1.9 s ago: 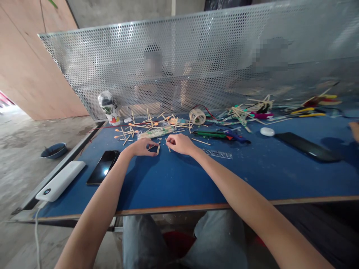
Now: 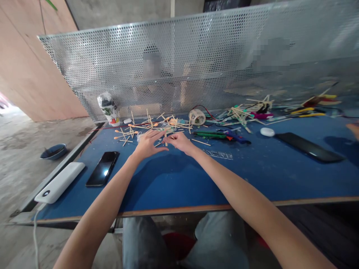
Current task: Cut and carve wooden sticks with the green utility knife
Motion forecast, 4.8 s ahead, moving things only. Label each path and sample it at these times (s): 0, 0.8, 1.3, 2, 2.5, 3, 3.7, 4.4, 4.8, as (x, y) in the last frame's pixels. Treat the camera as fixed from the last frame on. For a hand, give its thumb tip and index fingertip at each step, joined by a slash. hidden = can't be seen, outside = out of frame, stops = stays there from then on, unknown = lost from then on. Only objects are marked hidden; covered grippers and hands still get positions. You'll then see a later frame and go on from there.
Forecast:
long wooden stick: (166, 139) (165, 137) (168, 133) (163, 136) (161, 137) (161, 136) (168, 148) (174, 168) (174, 170)
pair of short wooden sticks: (165, 140) (163, 140) (160, 146) (160, 149) stops
left hand: (168, 149)/(168, 130) (166, 146)/(164, 133) (163, 150)/(161, 141) (162, 142)/(162, 136) (158, 139)/(158, 133) unknown
right hand: (163, 139)/(166, 143) (165, 136)/(164, 136) (166, 135)/(166, 133) (164, 136)/(164, 136) (165, 135)/(165, 135) (166, 134)/(166, 136) (175, 134)/(178, 140) (208, 136)/(209, 137) (211, 134)/(207, 133)

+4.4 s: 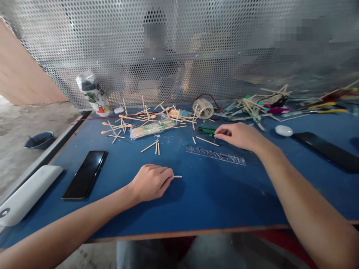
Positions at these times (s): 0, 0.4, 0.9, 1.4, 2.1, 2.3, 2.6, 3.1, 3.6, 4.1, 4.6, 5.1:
green utility knife: (210, 132) (212, 131) (217, 134) (222, 121) (229, 113) (224, 116) (211, 123) (205, 127) (197, 136) (194, 137) (194, 138) (193, 140)
right hand: (217, 135)/(217, 135) (220, 131)/(214, 129) (221, 130)/(226, 129) (224, 125)/(226, 125) (234, 112)/(227, 121) (236, 111)/(220, 121) (221, 121)/(209, 126) (206, 136)/(202, 130) (201, 143)/(195, 138) (198, 147)/(192, 139) stops

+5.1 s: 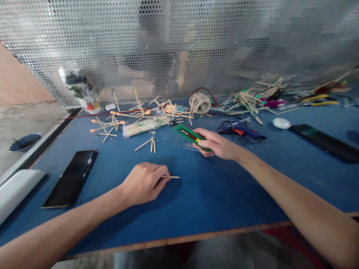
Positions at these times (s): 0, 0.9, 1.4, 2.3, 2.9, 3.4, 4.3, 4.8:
green utility knife: (191, 135) (191, 131) (189, 138) (193, 127) (197, 126) (199, 130) (197, 132) (196, 133)
right hand: (197, 142)/(189, 136) (196, 136)/(194, 138) (195, 135)/(195, 142) (198, 136)/(191, 131) (201, 131)/(195, 129) (200, 132)/(194, 129) (198, 133)/(193, 133) (198, 136)/(192, 134)

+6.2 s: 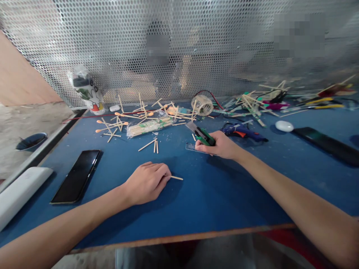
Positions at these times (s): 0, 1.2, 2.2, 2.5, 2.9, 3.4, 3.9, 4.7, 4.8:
green utility knife: (203, 135) (201, 139) (201, 134) (199, 138) (197, 138) (180, 169) (185, 165) (181, 169) (181, 169)
long wooden stick: (175, 177) (175, 178) (175, 178) (175, 178) (173, 178) (175, 187) stops
left hand: (167, 176)/(167, 180) (167, 177)/(167, 180) (166, 178)/(167, 180) (166, 178)/(167, 181) (167, 177)/(167, 181) (167, 183)/(170, 186) stops
right hand: (196, 149)/(199, 150) (202, 152)/(204, 152) (196, 151)/(201, 149) (195, 155)/(201, 151) (195, 144)/(190, 140) (175, 181)/(183, 167) (177, 166)/(187, 163) stops

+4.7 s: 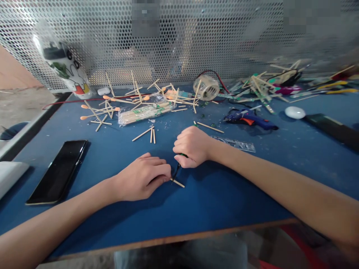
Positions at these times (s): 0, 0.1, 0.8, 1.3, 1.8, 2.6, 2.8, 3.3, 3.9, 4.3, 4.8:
green utility knife: (181, 161) (181, 161) (181, 161) (181, 161) (180, 165) (178, 166) (178, 167) (179, 164) (177, 168) (177, 167) (181, 163)

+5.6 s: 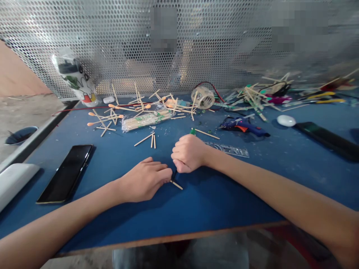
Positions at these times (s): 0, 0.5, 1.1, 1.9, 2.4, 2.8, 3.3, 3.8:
green utility knife: (177, 171) (190, 135) (177, 169) (178, 169) (177, 173) (177, 170) stops

